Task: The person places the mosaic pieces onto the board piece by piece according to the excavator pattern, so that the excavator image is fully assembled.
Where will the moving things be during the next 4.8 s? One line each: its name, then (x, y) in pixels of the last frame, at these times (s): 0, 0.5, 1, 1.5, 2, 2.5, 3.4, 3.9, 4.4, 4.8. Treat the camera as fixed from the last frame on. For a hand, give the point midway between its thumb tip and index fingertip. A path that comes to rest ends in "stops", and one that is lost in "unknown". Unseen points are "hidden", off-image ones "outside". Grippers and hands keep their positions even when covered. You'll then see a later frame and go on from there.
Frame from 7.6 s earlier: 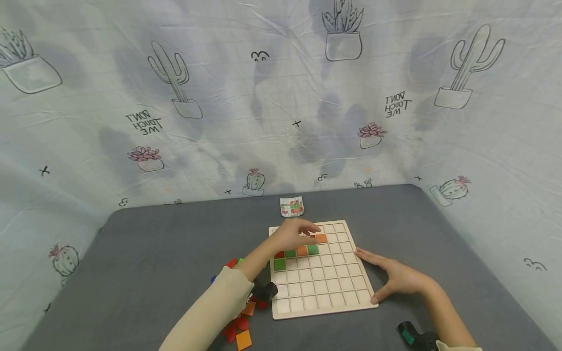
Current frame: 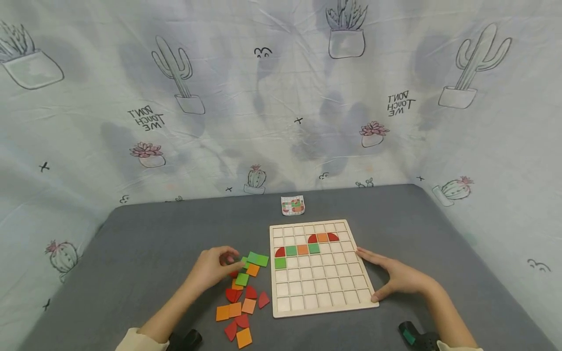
red quarter-circle tile: (234, 274) (231, 270) (231, 265) (232, 264) (234, 261) (261, 251) (322, 247) stops
left hand: (240, 263) (235, 272) (234, 267) (234, 267) (236, 264) (264, 254) (326, 251) (328, 249) (324, 244) (282, 238)

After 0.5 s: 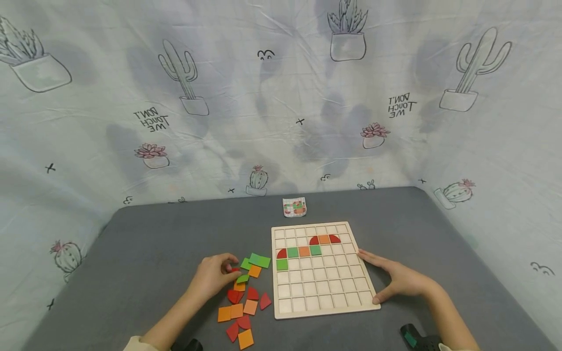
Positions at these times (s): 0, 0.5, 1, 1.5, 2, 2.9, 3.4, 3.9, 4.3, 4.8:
red quarter-circle tile: (233, 270) (233, 265) (234, 264) (236, 261) (263, 251) (324, 248) stops
left hand: (237, 273) (236, 267) (236, 267) (237, 264) (266, 254) (328, 252) (330, 250) (326, 245) (284, 238) (259, 255)

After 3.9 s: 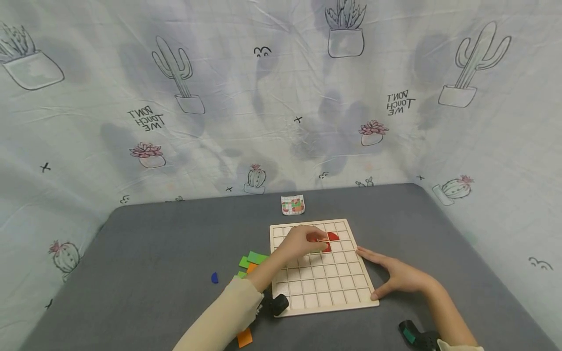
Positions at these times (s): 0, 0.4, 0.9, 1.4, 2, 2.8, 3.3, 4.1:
mint green square tile: (253, 257) (253, 257) (253, 257) (249, 252) (244, 248) (241, 248) (254, 237) (325, 242)
left hand: (325, 244) (282, 237) (257, 255) (253, 255) (244, 249) (243, 249) (255, 240) (330, 243)

